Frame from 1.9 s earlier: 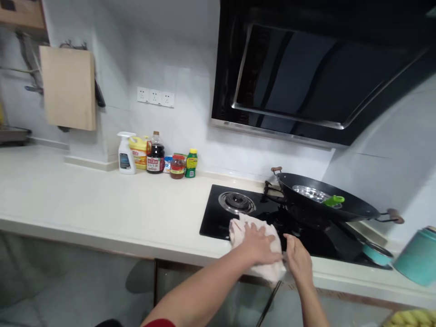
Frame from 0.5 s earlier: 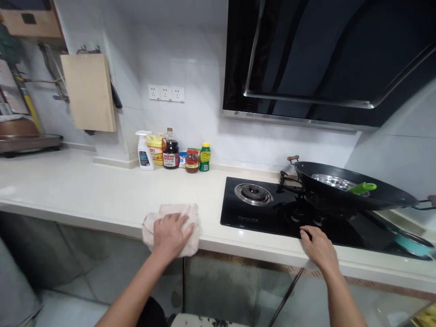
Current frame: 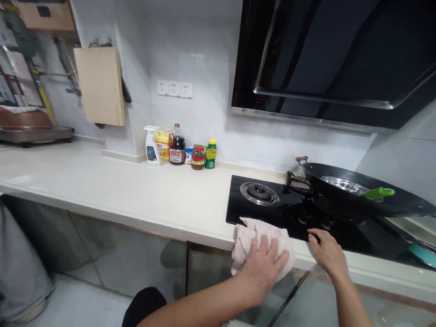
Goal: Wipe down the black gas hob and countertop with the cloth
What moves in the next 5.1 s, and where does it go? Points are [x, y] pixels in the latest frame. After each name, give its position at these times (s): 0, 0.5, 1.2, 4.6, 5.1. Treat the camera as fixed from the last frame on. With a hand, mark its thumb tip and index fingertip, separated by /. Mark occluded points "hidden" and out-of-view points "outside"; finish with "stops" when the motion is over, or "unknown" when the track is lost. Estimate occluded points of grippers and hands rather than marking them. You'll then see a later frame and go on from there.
pale pink cloth: [262, 247] [231, 237] [130, 218] [171, 195] [209, 192]
left hand: [279, 272]/[285, 252] [237, 257]/[247, 246] [135, 229]/[138, 209] [182, 191]/[182, 185] [222, 192]/[219, 185]

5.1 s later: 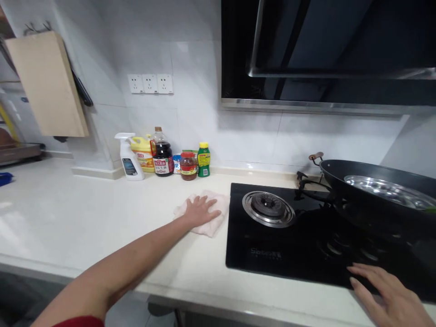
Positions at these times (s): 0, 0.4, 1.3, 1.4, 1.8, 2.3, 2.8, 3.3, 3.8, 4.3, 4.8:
pale pink cloth: [203, 213] [199, 283] [233, 194] [235, 188] [263, 185] [301, 204] [306, 224] [266, 240] [239, 233] [326, 307] [284, 291]
left hand: [220, 212]/[215, 201] [214, 266]/[218, 257] [243, 189]/[238, 186] [245, 184]/[239, 182] [278, 185]/[269, 180] [321, 205]/[307, 195] [327, 228]/[320, 218] [285, 244]/[280, 227] [258, 234]/[250, 218] outside/[358, 296] [230, 280]/[237, 261]

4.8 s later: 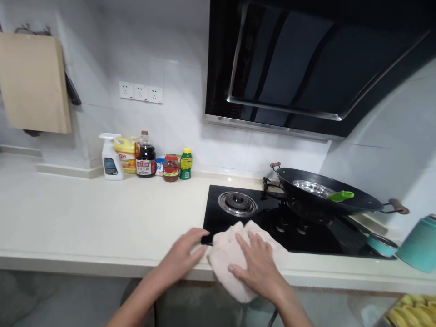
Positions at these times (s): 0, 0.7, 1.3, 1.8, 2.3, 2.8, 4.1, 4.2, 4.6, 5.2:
pale pink cloth: [244, 258] [197, 261] [314, 255] [251, 229] [252, 216] [285, 212] [328, 254] [319, 247] [289, 220] [292, 242]
left hand: [205, 248]/[211, 236] [162, 228]/[163, 226] [174, 233]/[172, 228] [171, 236]/[170, 231] [172, 237]/[168, 232] [170, 234]/[167, 231] stops
right hand: [232, 269]/[237, 236] [191, 287]/[199, 255] [311, 248]/[315, 247] [252, 231]/[252, 219] [263, 223]/[254, 215] [283, 214]/[287, 210] [317, 240]/[327, 245] unknown

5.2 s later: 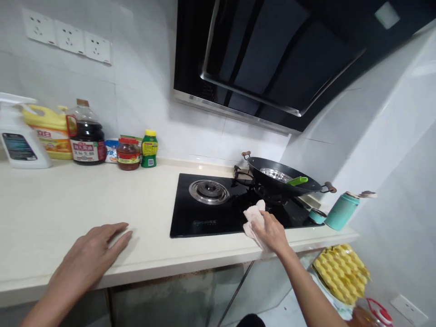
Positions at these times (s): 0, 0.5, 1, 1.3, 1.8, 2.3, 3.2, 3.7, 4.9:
pale pink cloth: [257, 224] [220, 219] [212, 213] [207, 210] [187, 236] [277, 224] [213, 244] [209, 231] [232, 199]
right hand: [254, 221]/[258, 211] [225, 212]/[222, 202] unknown

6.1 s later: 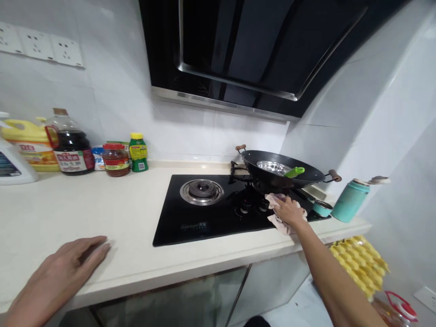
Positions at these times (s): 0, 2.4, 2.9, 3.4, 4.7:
pale pink cloth: [284, 213] [176, 186] [171, 220] [157, 241] [230, 211]
left hand: [109, 247]/[106, 242] [99, 255]/[101, 247] [99, 253]/[105, 246] [97, 253]/[105, 246] [247, 223]/[238, 200]
right hand: [275, 206]/[273, 201] [165, 189]/[169, 179] [157, 238]/[157, 217] [162, 236]/[157, 229] [258, 220]/[256, 219]

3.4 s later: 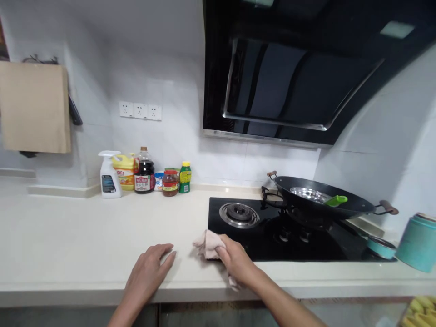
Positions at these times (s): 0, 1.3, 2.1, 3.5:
pale pink cloth: [214, 250] [270, 233] [190, 242] [291, 286]
left hand: [172, 253]/[173, 250] [291, 248]/[277, 223] [198, 248]/[192, 230] [301, 304]/[299, 276]
right hand: [219, 246]/[212, 240] [302, 247]/[299, 246] [303, 252]/[300, 250] [315, 247]/[305, 247]

